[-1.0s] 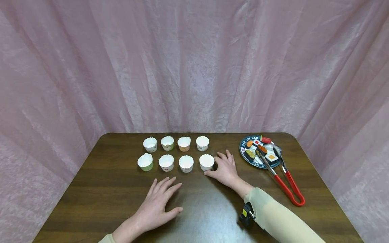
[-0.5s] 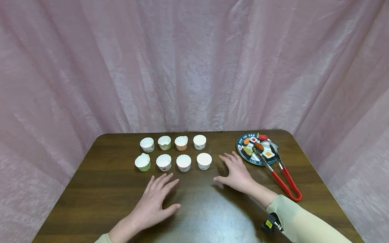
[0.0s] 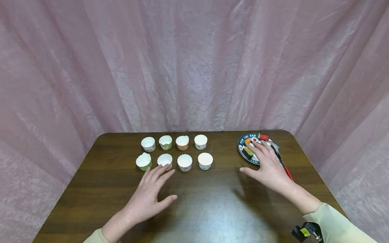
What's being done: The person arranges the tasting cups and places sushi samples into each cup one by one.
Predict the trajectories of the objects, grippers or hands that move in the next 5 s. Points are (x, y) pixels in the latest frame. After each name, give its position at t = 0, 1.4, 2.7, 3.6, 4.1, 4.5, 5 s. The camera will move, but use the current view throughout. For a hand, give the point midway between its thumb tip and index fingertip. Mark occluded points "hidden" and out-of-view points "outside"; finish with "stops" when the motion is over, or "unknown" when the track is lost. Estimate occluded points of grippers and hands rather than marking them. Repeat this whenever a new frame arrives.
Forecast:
red-handled metal tongs: (284, 169) (284, 169) (279, 170) (285, 167) (299, 162) (302, 162) (296, 160)
left hand: (174, 182) (137, 141) (147, 144) stops
right hand: (241, 157) (276, 171) (277, 174) (282, 169) (297, 167) (303, 166) (301, 167)

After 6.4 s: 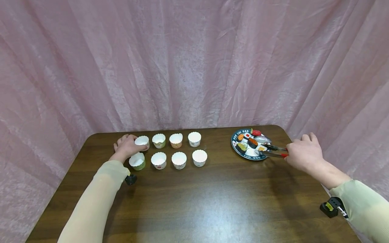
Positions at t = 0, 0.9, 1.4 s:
red-handled metal tongs: (283, 152) (281, 141) (258, 131)
white square sushi with orange center: (261, 149) (256, 141) (233, 130)
right hand: (286, 157) (284, 144) (260, 132)

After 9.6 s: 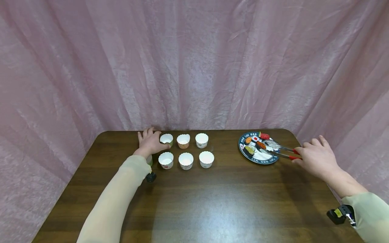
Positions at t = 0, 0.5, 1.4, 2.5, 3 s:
red-handled metal tongs: (291, 153) (287, 153) (288, 154) (279, 140) (250, 132)
red roe sushi wrapped in seaweed: (261, 146) (261, 146) (261, 146) (250, 134) (223, 130)
right hand: (292, 158) (288, 158) (288, 159) (281, 142) (252, 133)

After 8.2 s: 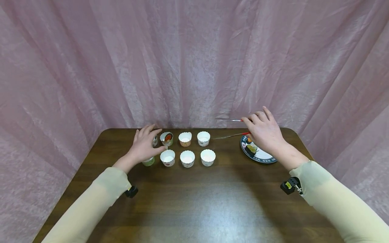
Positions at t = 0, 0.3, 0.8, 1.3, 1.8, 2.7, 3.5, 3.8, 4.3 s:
red-handled metal tongs: (243, 127) (252, 130) (269, 140) (281, 151) (279, 155) (283, 154) (284, 154) (284, 153) (284, 149)
left hand: (163, 138) (164, 141) (169, 144) (173, 142) (176, 136) (177, 135) unknown
right hand: (244, 126) (252, 129) (270, 141) (281, 154) (279, 157) (285, 156) (285, 155) (285, 154) (287, 150)

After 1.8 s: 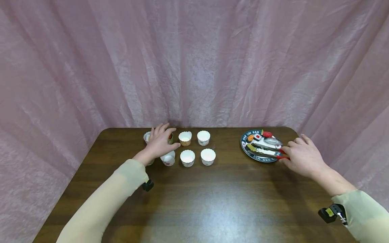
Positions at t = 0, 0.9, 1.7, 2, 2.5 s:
red-handled metal tongs: (279, 154) (283, 153) (284, 153) (284, 153) (285, 148)
right hand: (279, 156) (285, 155) (285, 154) (286, 154) (287, 149)

